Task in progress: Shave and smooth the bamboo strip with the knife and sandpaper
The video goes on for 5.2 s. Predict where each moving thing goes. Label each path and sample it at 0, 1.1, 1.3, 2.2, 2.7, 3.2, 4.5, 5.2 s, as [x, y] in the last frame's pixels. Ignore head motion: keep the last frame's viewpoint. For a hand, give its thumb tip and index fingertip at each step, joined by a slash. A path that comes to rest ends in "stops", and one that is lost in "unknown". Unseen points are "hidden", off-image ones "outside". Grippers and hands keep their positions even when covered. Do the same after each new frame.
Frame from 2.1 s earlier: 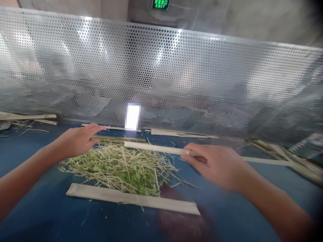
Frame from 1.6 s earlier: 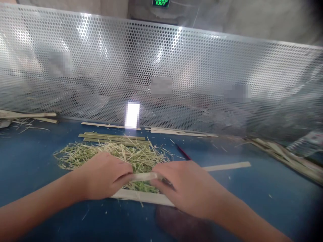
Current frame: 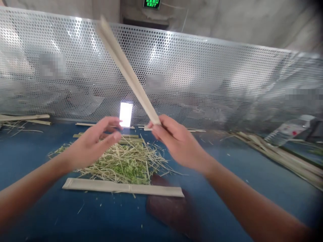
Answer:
thin pale bamboo strip: [135, 84] [75, 122] [71, 125] [90, 126] [90, 127] [98, 125] [99, 129] [100, 129]
smartphone with lit screen: [126, 114] [126, 113] [127, 113] [143, 106] [148, 108] [150, 105] [130, 114] [130, 113]
pale bamboo slat with middle node: [103, 126] [103, 126] [103, 126] [103, 126] [106, 127] [104, 135] stops
left hand: [119, 131]/[122, 126] [91, 127]/[86, 130] [87, 128]/[82, 132] [107, 125]/[108, 124] [108, 127]/[107, 128] [113, 127]/[111, 126] [114, 128]/[116, 129] [114, 128]/[116, 129]
right hand: [152, 126]/[149, 133] [119, 114]/[136, 114] [116, 116]/[134, 113] [134, 113]/[152, 101] [141, 114]/[158, 102] [141, 112]/[158, 100] [120, 118]/[133, 112] [120, 118]/[135, 112]

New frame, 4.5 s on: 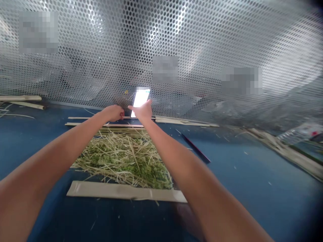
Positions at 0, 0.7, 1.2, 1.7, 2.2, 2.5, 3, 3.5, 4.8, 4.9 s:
thin pale bamboo strip: [103, 118] [104, 118] [104, 115] [106, 114] [108, 114] [107, 113] [106, 114] [105, 114] [110, 114] [112, 114]
left hand: [121, 117]/[122, 118] [121, 118]/[122, 118] [122, 118]/[123, 120] [123, 117]/[123, 117] [126, 117]/[124, 114] [127, 116]/[127, 115] [129, 115]/[125, 114] [126, 114]/[124, 115] [125, 115]/[124, 114] [122, 114]/[121, 115]

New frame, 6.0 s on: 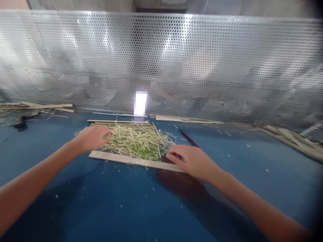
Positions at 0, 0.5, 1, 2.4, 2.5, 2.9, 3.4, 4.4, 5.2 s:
green-backed bamboo slat: [139, 162] [136, 161] [151, 155] [170, 94] [169, 95] [178, 111] [188, 128] [183, 131] [184, 131]
pale bamboo slat with middle node: [118, 122] [118, 122] [118, 122] [99, 156] [96, 161] [99, 178] stops
left hand: [113, 138]/[111, 136] [113, 128]/[109, 127] [116, 122]/[115, 123] unknown
right hand: [167, 154]/[172, 160] [155, 165]/[161, 167] [183, 156]/[177, 155] [175, 111]/[178, 123] [173, 112]/[177, 124] [184, 122]/[188, 134] [197, 136]/[201, 148] [192, 139]/[196, 150] [194, 138]/[197, 149]

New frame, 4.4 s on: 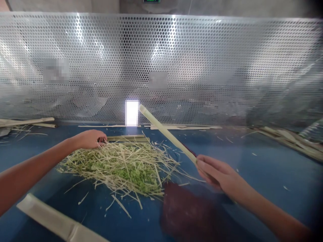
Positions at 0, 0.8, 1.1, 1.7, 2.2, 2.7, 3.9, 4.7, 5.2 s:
green-backed bamboo slat: [181, 146] [182, 146] [184, 142] [173, 142] [118, 110] [118, 113] [107, 138] stops
pale bamboo slat with middle node: [72, 231] [72, 231] [72, 231] [72, 231] [72, 231] [72, 231] [91, 237] [96, 225] [71, 210]
red-handled knife: [191, 151] [191, 151] [191, 151] [191, 151] [191, 151] [191, 151] [191, 151] [197, 152] [208, 154]
left hand: [104, 145]/[104, 143] [102, 128]/[100, 133] [110, 123]/[107, 126] [169, 129]/[177, 135] [87, 66]/[110, 81] [131, 112]/[128, 112] outside/[95, 226] [114, 240]/[111, 215] [100, 223]/[101, 199]
right hand: [194, 158]/[199, 171] [196, 158]/[200, 170] [197, 160]/[202, 167] [193, 169]/[201, 181] [189, 173]/[189, 179] [188, 179]/[187, 182] [197, 158]/[202, 160] [209, 156]/[207, 154] [226, 145]/[219, 150]

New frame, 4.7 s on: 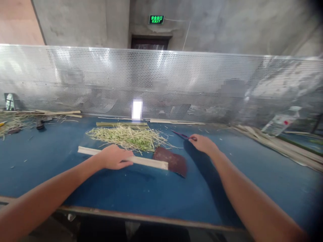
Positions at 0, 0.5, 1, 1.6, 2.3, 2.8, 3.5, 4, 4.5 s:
pale bamboo slat with middle node: [121, 158] [108, 151] [107, 150] [108, 150] [108, 150] [107, 151] [112, 153] [120, 152] [141, 145]
red-handled knife: [184, 136] [189, 135] [195, 120] [194, 116] [168, 139] hidden hidden [160, 147] [179, 141]
dark red sandpaper sheet: [172, 161] [172, 161] [172, 161] [172, 161] [172, 161] [168, 162] [184, 148] [185, 154] [185, 154]
left hand: [131, 161]/[128, 157] [124, 155]/[122, 151] [124, 153]/[122, 149] [124, 153]/[122, 149] [123, 154]/[121, 150] [123, 154]/[121, 150] [126, 157]/[124, 153] [126, 156]/[125, 149] [116, 137]/[116, 144]
right hand: [190, 137]/[190, 137] [198, 127]/[195, 132] [186, 127]/[185, 128] [183, 127]/[190, 120] [167, 140]/[171, 140] [168, 158]/[173, 154] [184, 133]/[188, 136] [155, 154]/[163, 161] [168, 143]/[174, 147]

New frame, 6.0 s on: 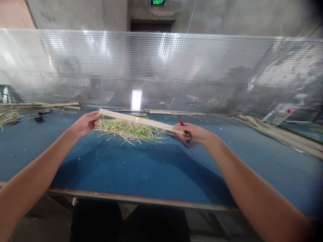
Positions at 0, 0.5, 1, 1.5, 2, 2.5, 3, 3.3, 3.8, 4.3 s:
pale bamboo slat with middle node: [139, 120] [138, 120] [137, 120] [136, 121] [136, 120] [143, 97] [138, 117] [135, 122] [135, 125] [137, 128]
left hand: [101, 116]/[102, 115] [100, 115]/[101, 114] [100, 116]/[101, 115] [99, 116]/[99, 116] [99, 117]/[98, 117] [100, 118]/[99, 119] [107, 127]/[106, 128] [105, 127]/[103, 128] [100, 119]/[101, 119] [101, 125]/[100, 126]
right hand: [174, 128]/[176, 132] [172, 129]/[172, 132] [171, 131]/[171, 132] [170, 132]/[172, 133] [167, 126]/[169, 131] [171, 121]/[169, 124] [167, 127]/[170, 131] [167, 129]/[167, 133] [167, 130]/[169, 134] [170, 129]/[175, 134]

